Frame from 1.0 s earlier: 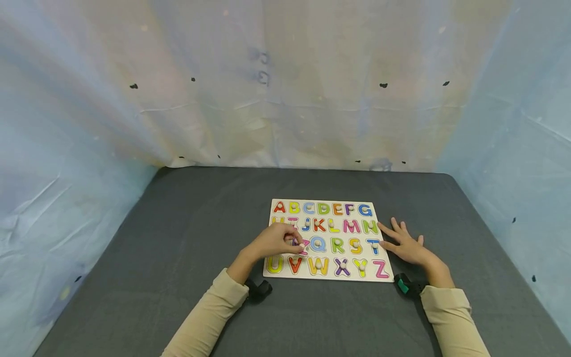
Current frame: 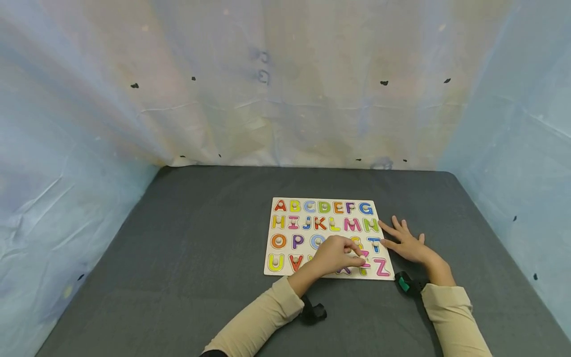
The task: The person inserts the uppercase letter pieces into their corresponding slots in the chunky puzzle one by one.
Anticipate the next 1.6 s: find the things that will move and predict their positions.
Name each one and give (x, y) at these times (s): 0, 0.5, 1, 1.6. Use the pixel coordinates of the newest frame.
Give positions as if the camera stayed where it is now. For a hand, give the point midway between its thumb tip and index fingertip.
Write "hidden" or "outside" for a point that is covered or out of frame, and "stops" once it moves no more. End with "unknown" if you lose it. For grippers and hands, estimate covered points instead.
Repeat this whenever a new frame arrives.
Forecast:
pink letter Z puzzle piece: (363, 259) (380, 266) stops
left hand: (361, 262) (376, 268) (380, 270) (380, 271)

